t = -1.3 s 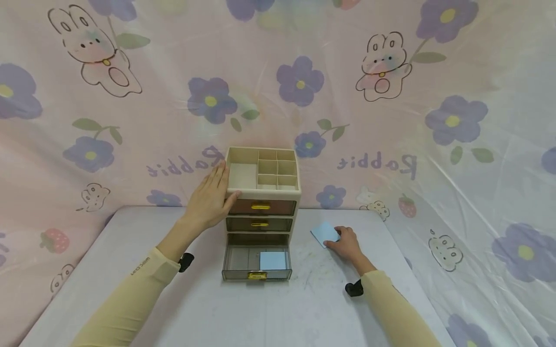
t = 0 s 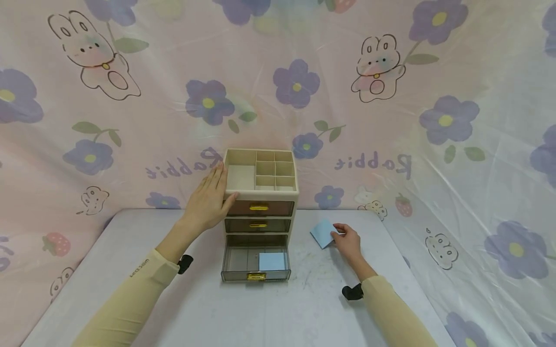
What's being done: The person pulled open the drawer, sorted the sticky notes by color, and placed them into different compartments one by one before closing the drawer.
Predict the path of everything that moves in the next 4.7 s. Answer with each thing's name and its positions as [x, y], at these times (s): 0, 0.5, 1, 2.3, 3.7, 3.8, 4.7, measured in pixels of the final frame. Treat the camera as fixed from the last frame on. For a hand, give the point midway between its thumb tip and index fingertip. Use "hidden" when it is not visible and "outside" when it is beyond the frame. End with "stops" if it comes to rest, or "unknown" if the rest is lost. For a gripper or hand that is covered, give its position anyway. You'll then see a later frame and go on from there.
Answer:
light blue sticky note pad: [324, 233] [323, 228] [317, 227] [293, 239] [262, 246] [261, 246] [246, 256]
right hand: [336, 230] [336, 226] [331, 225] [307, 236] [273, 240] [271, 240] [253, 247]

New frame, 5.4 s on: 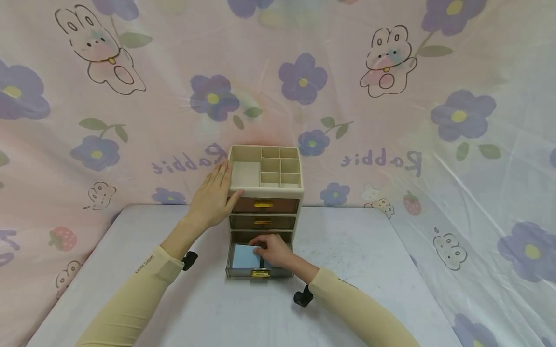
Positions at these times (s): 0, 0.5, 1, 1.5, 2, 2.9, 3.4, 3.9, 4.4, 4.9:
right hand: [252, 250] [252, 252] [252, 253] [253, 250] [258, 243] [258, 282] [262, 291] [264, 285] [264, 283] [265, 276]

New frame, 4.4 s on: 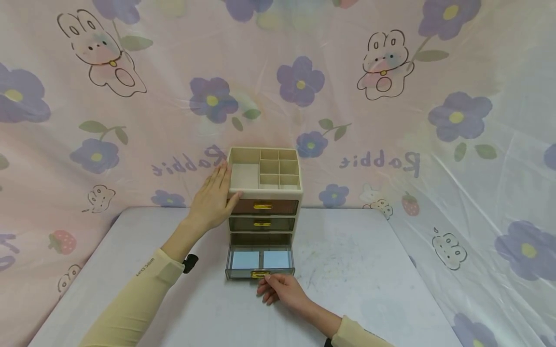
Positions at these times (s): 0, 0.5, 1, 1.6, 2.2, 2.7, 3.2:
translucent gray drawer with yellow handle: [260, 262] [261, 257] [261, 251] [261, 245] [261, 240] stops
right hand: [262, 283] [263, 276] [264, 267] [264, 257] [265, 248] [264, 245] unknown

